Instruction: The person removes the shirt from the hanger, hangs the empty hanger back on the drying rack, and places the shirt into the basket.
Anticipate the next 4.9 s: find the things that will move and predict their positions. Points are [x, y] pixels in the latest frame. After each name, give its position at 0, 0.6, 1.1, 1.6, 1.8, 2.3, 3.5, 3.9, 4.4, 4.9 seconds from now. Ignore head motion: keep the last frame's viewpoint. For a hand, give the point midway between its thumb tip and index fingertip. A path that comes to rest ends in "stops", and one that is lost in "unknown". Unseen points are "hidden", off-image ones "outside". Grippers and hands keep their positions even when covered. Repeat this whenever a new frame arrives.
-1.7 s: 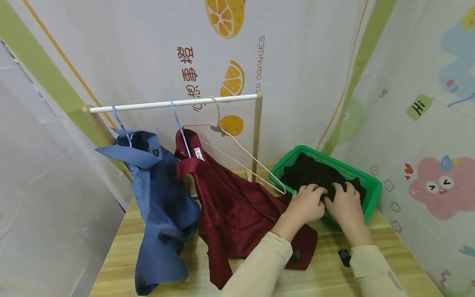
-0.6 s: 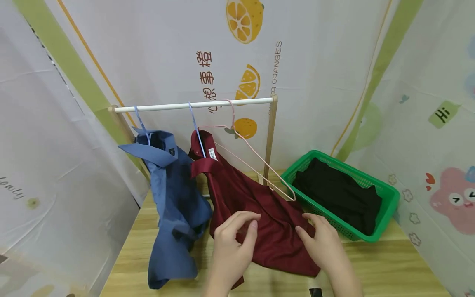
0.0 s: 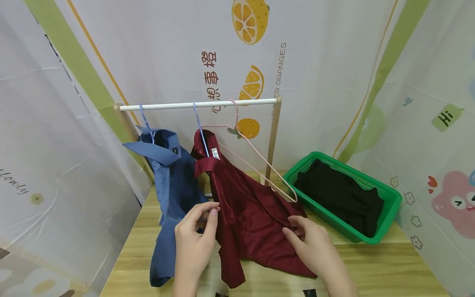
burgundy collared shirt: [249, 213] [249, 213] [240, 226] [240, 223] [242, 219] [249, 217] [258, 211] [258, 215] [263, 219] [274, 234]
light blue hanger: [205, 144] [205, 144] [205, 144] [206, 142] [209, 137] [211, 134] [226, 137] [233, 143] [245, 152] [250, 175]
left hand: [214, 208] [200, 192] [193, 169] [183, 146] [180, 140] [177, 135] [179, 132] [181, 143] [187, 161] [203, 191]
right hand: [281, 225] [244, 208] [213, 179] [214, 172] [217, 167] [227, 166] [282, 169] [291, 165] [302, 166] [307, 182]

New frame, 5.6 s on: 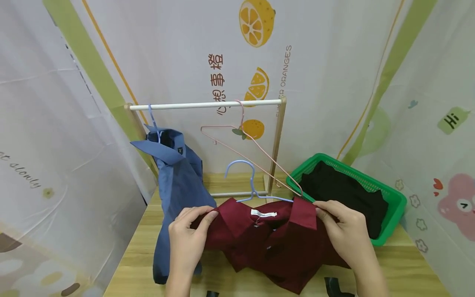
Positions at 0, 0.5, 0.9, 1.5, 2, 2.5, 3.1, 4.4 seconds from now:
light blue hanger: [255, 200] [254, 203] [260, 210] [268, 212] [264, 209] [268, 212] stops
left hand: [213, 211] [210, 214] [215, 217] [218, 220] [212, 219] [217, 221] stops
right hand: [312, 209] [305, 214] [297, 217] [290, 216] [298, 219] [293, 219] [290, 215] [297, 218]

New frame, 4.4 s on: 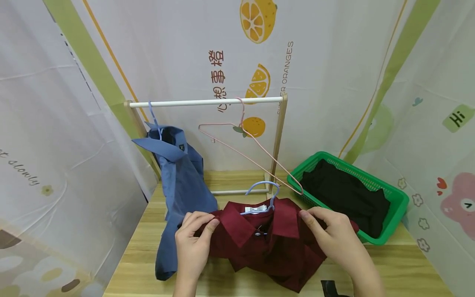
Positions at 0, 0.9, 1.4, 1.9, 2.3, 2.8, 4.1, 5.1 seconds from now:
light blue hanger: [269, 212] [267, 211] [266, 211] [266, 211] [270, 210] [281, 205] [269, 209] [266, 215]
left hand: [216, 219] [213, 220] [211, 221] [212, 220] [208, 218] [191, 216] [231, 243] [231, 213]
right hand: [297, 218] [302, 215] [294, 215] [293, 217] [303, 211] [318, 207] [306, 207] [301, 210]

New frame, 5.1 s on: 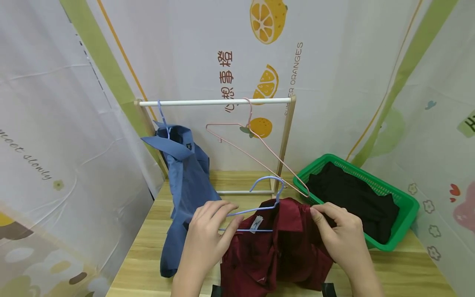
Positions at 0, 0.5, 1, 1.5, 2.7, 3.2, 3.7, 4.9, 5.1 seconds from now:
burgundy collared shirt: [276, 247] [278, 250] [274, 250] [274, 246] [283, 240] [282, 239] [277, 242] [277, 245] [283, 248]
light blue hanger: [272, 216] [270, 220] [271, 223] [267, 225] [242, 216] [240, 215] [231, 208] [243, 213] [243, 213]
left hand: [237, 213] [237, 222] [237, 224] [230, 225] [204, 224] [202, 223] [196, 220] [206, 222] [206, 222]
right hand: [308, 213] [302, 209] [277, 214] [285, 220] [334, 205] [338, 204] [305, 219] [299, 221] [316, 206]

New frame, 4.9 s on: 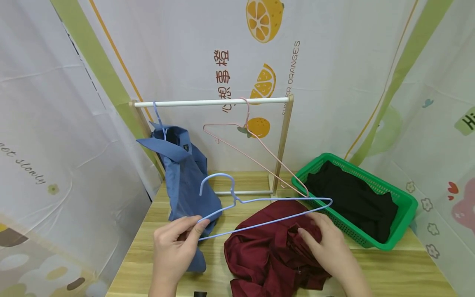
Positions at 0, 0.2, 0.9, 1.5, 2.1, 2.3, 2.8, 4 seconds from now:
light blue hanger: [241, 214] [241, 214] [257, 226] [269, 227] [284, 201] [281, 184] [259, 152] [223, 144]
left hand: [203, 225] [204, 224] [219, 229] [227, 227] [213, 204] [204, 199] [172, 175] [172, 116]
right hand: [298, 222] [314, 206] [321, 220] [340, 225] [368, 211] [360, 200] [318, 171] [254, 162]

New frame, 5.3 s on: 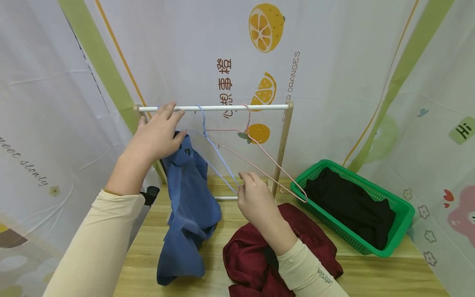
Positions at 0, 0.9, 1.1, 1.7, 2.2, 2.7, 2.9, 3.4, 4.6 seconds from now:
burgundy collared shirt: [263, 256] [263, 256] [263, 256] [263, 256] [276, 250] [275, 251] [274, 252] [273, 256] [269, 259]
left hand: [181, 122] [210, 176] [217, 189] [243, 249] [257, 270] [249, 254] [249, 252] [259, 252] [244, 264]
right hand: [236, 181] [238, 182] [242, 186] [272, 231] [292, 241] [291, 244] [288, 246] [276, 255] [279, 262]

